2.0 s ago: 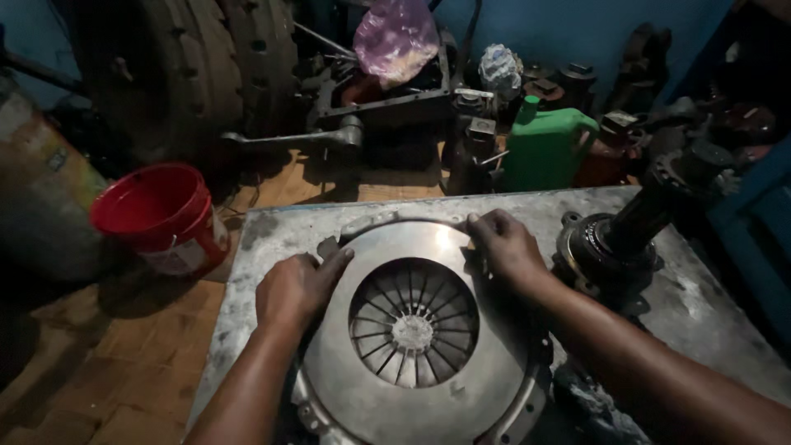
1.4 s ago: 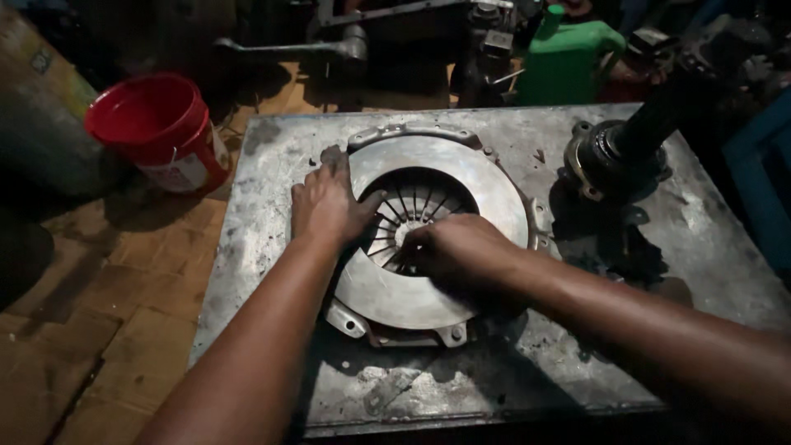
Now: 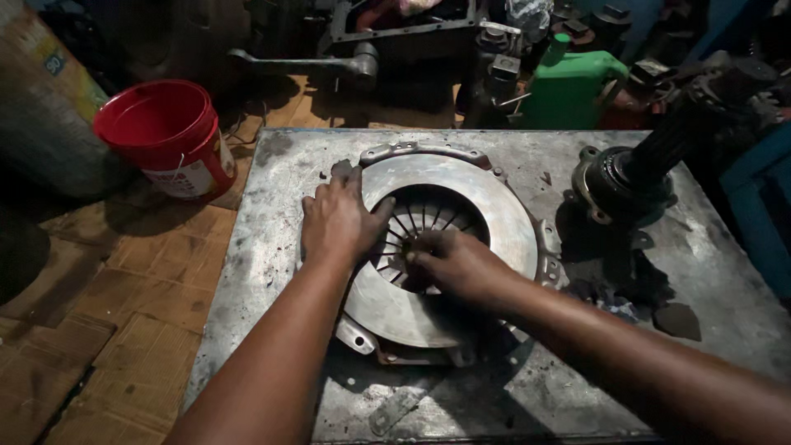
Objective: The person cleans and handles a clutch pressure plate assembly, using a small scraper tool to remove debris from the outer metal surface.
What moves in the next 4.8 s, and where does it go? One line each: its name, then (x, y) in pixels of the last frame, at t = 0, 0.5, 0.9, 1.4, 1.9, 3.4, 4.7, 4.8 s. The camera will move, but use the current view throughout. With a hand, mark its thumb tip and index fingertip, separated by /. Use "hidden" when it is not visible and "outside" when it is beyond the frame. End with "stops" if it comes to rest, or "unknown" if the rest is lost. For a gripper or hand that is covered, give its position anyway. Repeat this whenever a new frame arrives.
small dark abrasive scraper piece: (413, 257) (377, 262) (376, 273) (388, 273) (377, 263) (386, 259) (386, 265) (419, 285)
right hand: (410, 257)/(402, 258) (379, 274)/(383, 272) (371, 279)/(382, 281) (391, 282)/(392, 274) (383, 273)/(387, 268) (381, 268)/(385, 268) (390, 280)/(396, 274) (423, 295)/(426, 288)

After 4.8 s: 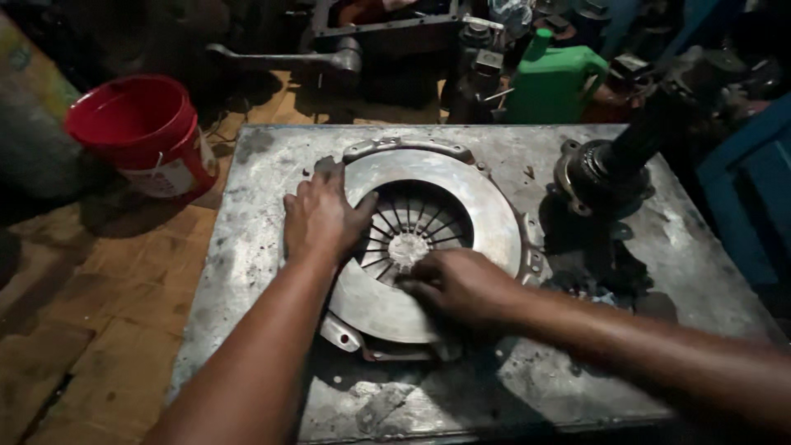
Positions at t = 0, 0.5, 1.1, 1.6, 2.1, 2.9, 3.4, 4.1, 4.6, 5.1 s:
small dark abrasive scraper piece: (403, 279) (412, 293) (360, 259) (380, 280) (423, 274) (441, 184) (451, 193) (407, 179) (410, 191) (408, 205)
left hand: (376, 198)/(336, 166) (383, 199)/(342, 170) (379, 199)/(337, 169) (376, 198)/(338, 165) (375, 201)/(337, 166) (434, 297)/(392, 285) (393, 221)/(381, 205) (383, 179)/(362, 141) (402, 191)/(402, 196) (397, 195)/(406, 191)
right hand: (407, 289)/(410, 282) (412, 300)/(410, 291) (365, 269)/(362, 263) (394, 292)/(386, 282) (430, 280)/(426, 271) (447, 190)/(449, 184) (467, 199)/(444, 194) (423, 190)/(420, 190) (419, 197)/(419, 196) (423, 198)/(416, 189)

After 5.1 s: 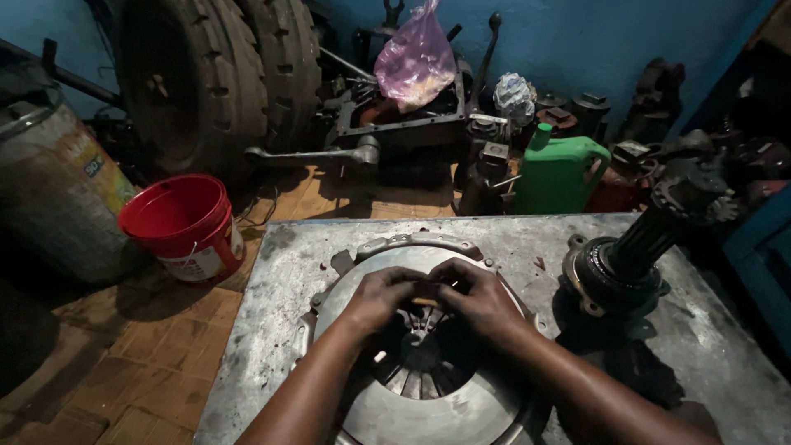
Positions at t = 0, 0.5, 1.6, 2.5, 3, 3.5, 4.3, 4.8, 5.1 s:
small dark abrasive scraper piece: (424, 295) (422, 285) (432, 279) (425, 266) (436, 273) (427, 265) (388, 274) (415, 262) (428, 262)
left hand: (414, 285)/(423, 279) (415, 285)/(422, 267) (380, 269)/(368, 240) (401, 287)/(373, 241) (398, 289)/(375, 243) (383, 277)/(372, 245) (367, 279)/(378, 250) (374, 279)/(374, 251) (401, 288)/(375, 247)
right hand: (438, 291)/(431, 281) (431, 288)/(431, 282) (449, 293)/(432, 270) (431, 279)/(420, 250) (447, 285)/(441, 254) (433, 280)/(432, 261) (400, 295)/(386, 276) (413, 282)/(421, 264) (429, 276)/(430, 250)

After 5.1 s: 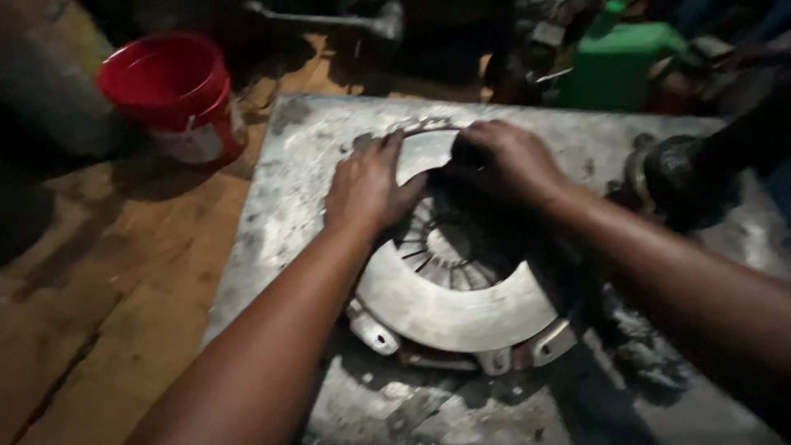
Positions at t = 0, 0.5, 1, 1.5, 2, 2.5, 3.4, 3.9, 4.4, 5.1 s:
round metal clutch pressure plate: (455, 240) (455, 244) (451, 244) (452, 242) (452, 244) (453, 239) (482, 234) (524, 160) (362, 177) (310, 198)
small dark abrasive scraper piece: (459, 152) (460, 158) (465, 161) (472, 160) (501, 176) (532, 181) (606, 108) (583, 107) (472, 190) (428, 184)
left hand: (425, 179)/(397, 130) (426, 178)/(399, 129) (426, 182)/(395, 129) (427, 177)/(398, 122) (426, 178)/(394, 126) (503, 230)/(469, 204) (604, 205)/(528, 264) outside/(591, 62) (209, 20)/(313, 42) (160, 156)/(175, 177)
right hand: (459, 169)/(462, 137) (465, 173)/(465, 149) (466, 174)/(467, 151) (474, 180)/(478, 158) (494, 189)/(505, 169) (543, 175)/(555, 173) (649, 103)/(614, 108) (587, 103)/(577, 105) (490, 187)/(475, 190) (437, 181)/(438, 176)

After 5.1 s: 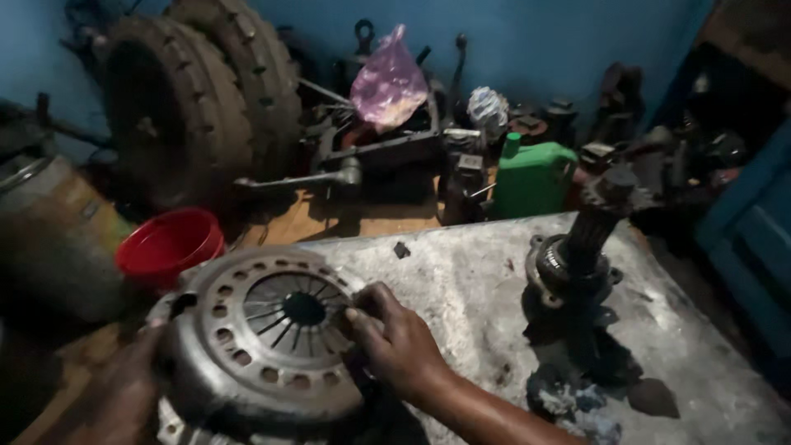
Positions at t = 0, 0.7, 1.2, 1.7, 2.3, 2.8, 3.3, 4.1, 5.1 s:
round metal clutch pressure plate: (269, 340) (366, 341) (405, 339) (396, 347) (410, 341) (416, 343) (422, 357) stops
small dark abrasive scraper piece: (346, 316) (341, 304) (374, 314) (371, 339) (375, 280) (373, 291) (363, 315) (366, 311) (371, 310)
left hand: (148, 328)/(160, 341) (258, 348)/(281, 342) (252, 280)/(231, 301) (316, 295)/(302, 306) (341, 293)/(336, 285) (334, 304)/(331, 296) (351, 308)/(339, 293) (338, 306)/(333, 302) (338, 308)/(337, 300)
right hand: (349, 314)/(356, 308) (338, 315)/(352, 296) (373, 313)/(382, 305) (367, 353)/(371, 326) (373, 278)/(375, 264) (394, 313)/(367, 293) (384, 325)/(365, 311) (390, 315)/(373, 299) (389, 316)/(372, 299)

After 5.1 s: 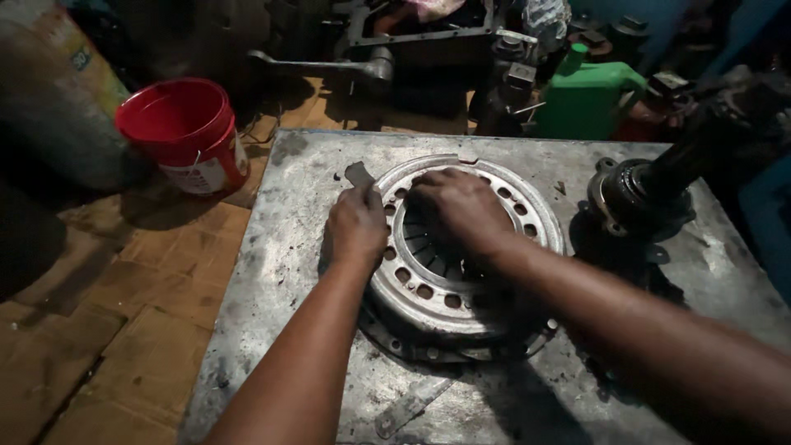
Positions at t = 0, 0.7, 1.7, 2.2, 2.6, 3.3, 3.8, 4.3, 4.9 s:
small dark abrasive scraper piece: (413, 195) (421, 188) (425, 190) (409, 189) (435, 168) (400, 197) (408, 195) (407, 190) (412, 185)
right hand: (431, 205)/(416, 185) (443, 201)/(422, 184) (431, 201)/(422, 184) (428, 197)/(409, 187) (437, 174)/(430, 166) (432, 197)/(402, 191) (447, 191)/(408, 183) (439, 202)/(406, 183) (442, 204)/(409, 190)

